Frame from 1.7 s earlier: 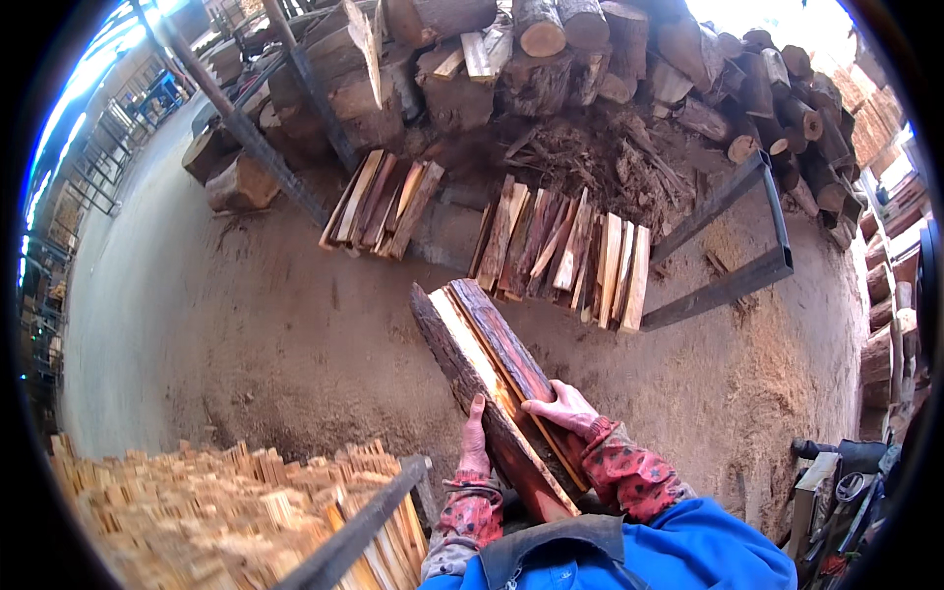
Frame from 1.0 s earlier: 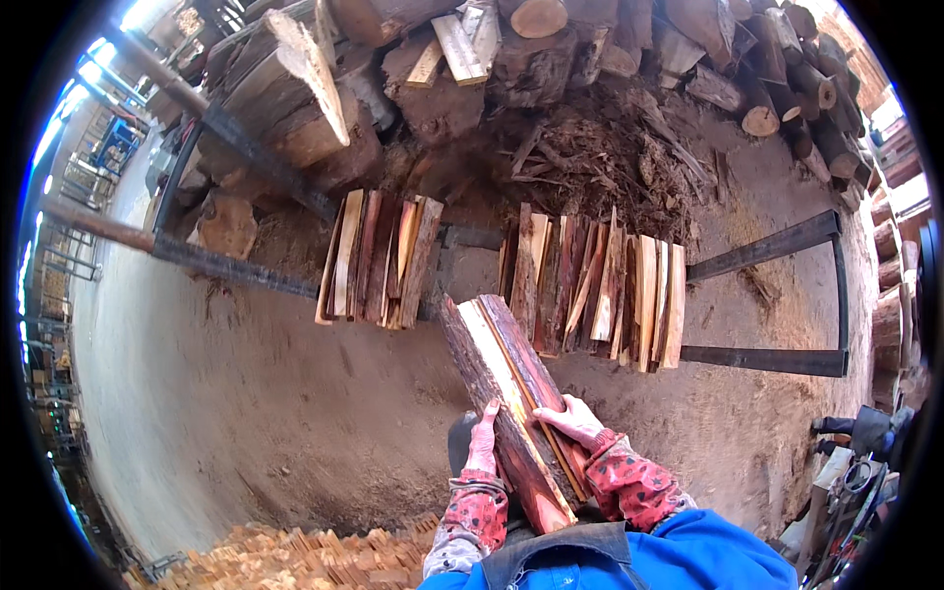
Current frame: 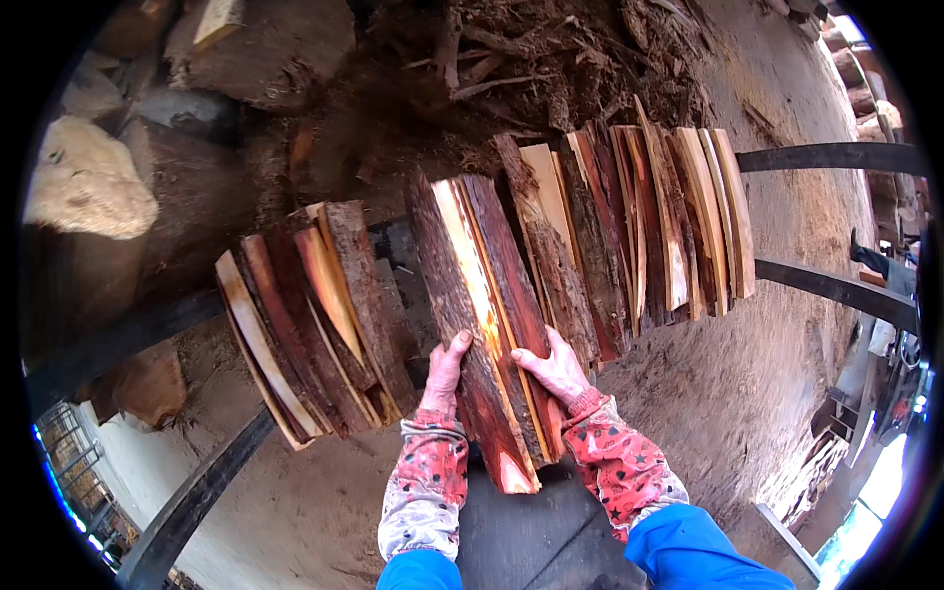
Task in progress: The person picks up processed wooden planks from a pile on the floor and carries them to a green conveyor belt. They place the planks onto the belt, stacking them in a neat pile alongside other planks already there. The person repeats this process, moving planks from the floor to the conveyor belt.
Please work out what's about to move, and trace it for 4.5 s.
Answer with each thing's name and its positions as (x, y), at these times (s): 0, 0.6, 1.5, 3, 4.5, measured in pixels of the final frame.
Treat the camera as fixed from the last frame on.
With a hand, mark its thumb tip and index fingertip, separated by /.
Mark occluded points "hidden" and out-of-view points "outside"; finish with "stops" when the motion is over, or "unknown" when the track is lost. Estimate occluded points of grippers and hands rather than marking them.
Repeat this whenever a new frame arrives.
bundle of bark-edged wood slabs: (484, 327) (477, 275) (488, 263) (488, 263) hidden
left hand: (466, 332)/(470, 329) (465, 316)/(441, 318) (456, 382)/(435, 371) (634, 453)/(618, 442) (772, 468)/(770, 456)
right hand: (514, 357)/(550, 324) (513, 376)/(522, 342) (557, 438)/(562, 414) (708, 506)/(699, 502) outside

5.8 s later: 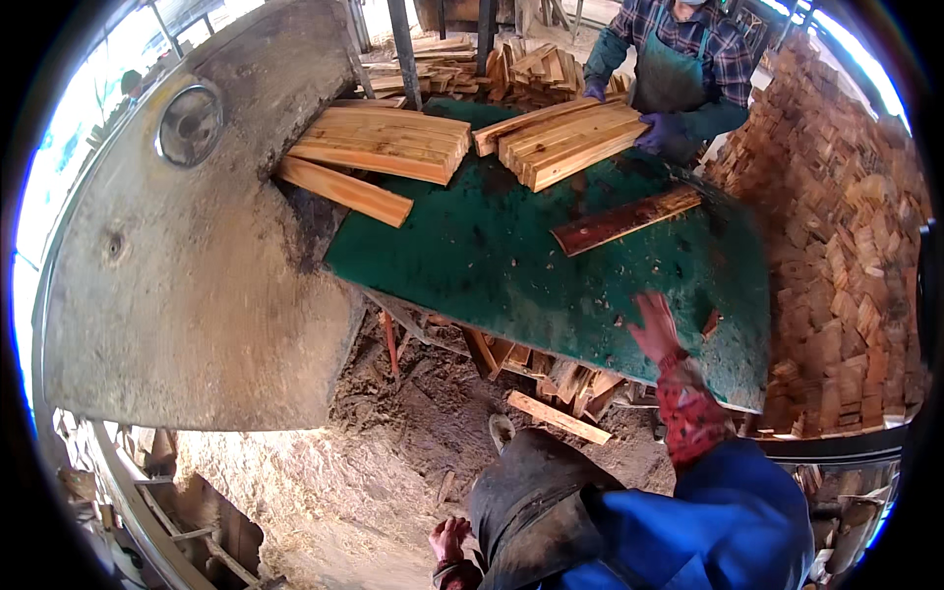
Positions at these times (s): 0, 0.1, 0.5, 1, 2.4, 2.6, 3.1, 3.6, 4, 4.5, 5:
dark reddish bark slab: (627, 220) (627, 220) (631, 217) (530, 297) (356, 258) (351, 250) (352, 260) (358, 259) (359, 263) (363, 258) (370, 268)
orange plank with dark bark back: (344, 190) (344, 190) (344, 190) (344, 190) (350, 200) (351, 211) (362, 244) (371, 242) (372, 245) (382, 242) (389, 259)
thin pale plank: hidden hidden hidden hidden hidden hidden hidden hidden (611, 260) (611, 260) (633, 260)
left hand: (451, 518)/(456, 519) (446, 514)/(451, 516) (433, 492)/(440, 495) (429, 407)/(431, 406) (381, 269)/(389, 267) (372, 258)/(384, 260) (373, 258)/(381, 265) (379, 260)/(382, 265) (375, 263)/(379, 269) (364, 255)/(372, 271) (359, 258)/(368, 273)
right hand: (639, 337)/(645, 308) (629, 317)/(631, 284) (593, 251)/(580, 226) (477, 329)/(478, 294) (394, 234)/(405, 214) (424, 257)/(422, 236) (439, 298)/(437, 267) (427, 291)/(432, 262) (423, 291)/(426, 262) (419, 286)/(426, 259) (611, 345)/(644, 331)

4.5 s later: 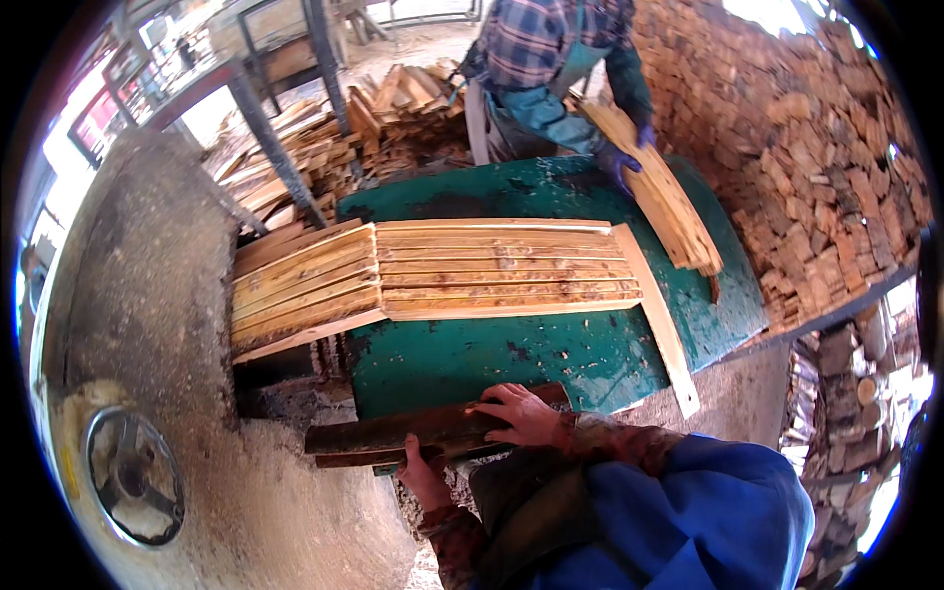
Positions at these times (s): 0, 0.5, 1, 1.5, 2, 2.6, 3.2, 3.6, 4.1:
orange plank with dark bark back: (438, 426) (444, 430) (441, 428) (432, 428) (419, 433) stops
thin pale plank: (656, 316) (648, 289) (692, 326) (620, 263) (378, 423) (399, 410) stops
right hand: (492, 433)/(479, 406) (650, 357)/(669, 332) (680, 369)/(691, 371) (643, 356)/(659, 327) (474, 424)/(456, 385) (462, 413)/(442, 397) stops

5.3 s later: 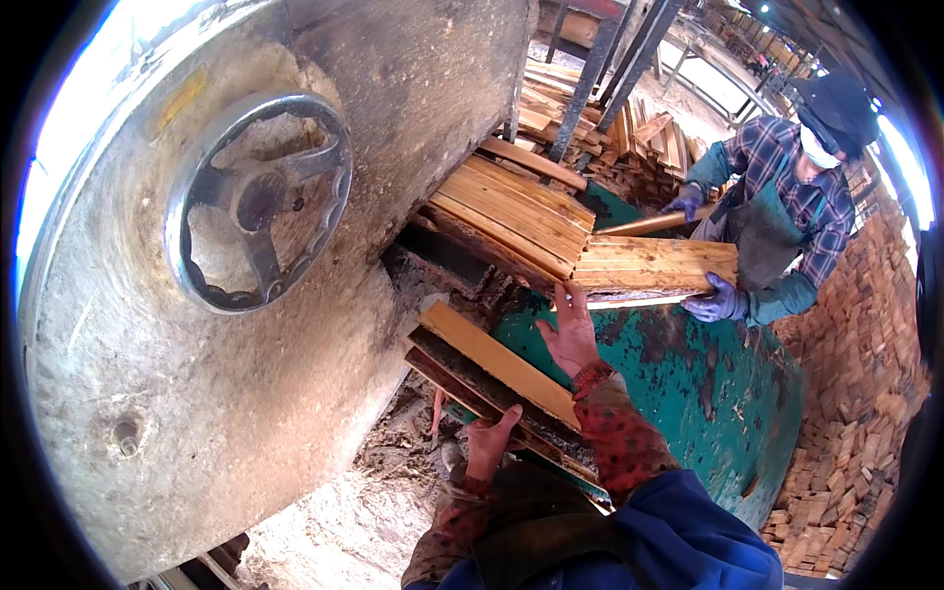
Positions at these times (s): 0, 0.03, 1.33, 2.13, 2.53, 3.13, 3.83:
thin pale plank: (509, 369) (508, 367) (523, 375) (523, 376) (519, 378) (524, 367) (536, 371)
wide knotty bark slab: (487, 248) (487, 248) (467, 254) (512, 299) (533, 344) (525, 393) (525, 396)
left hand: (517, 407)/(513, 405) (518, 407)/(513, 406) (524, 410)/(522, 410) (519, 407)/(518, 409) (514, 403)/(506, 398) (498, 411)/(505, 408) (517, 412)/(507, 409)
right hand: (541, 322)/(559, 283) (544, 322)/(561, 283) (465, 247)/(468, 228) (576, 355)/(583, 335) (611, 406)/(618, 387) (596, 430)/(597, 419) (606, 437)/(607, 411)

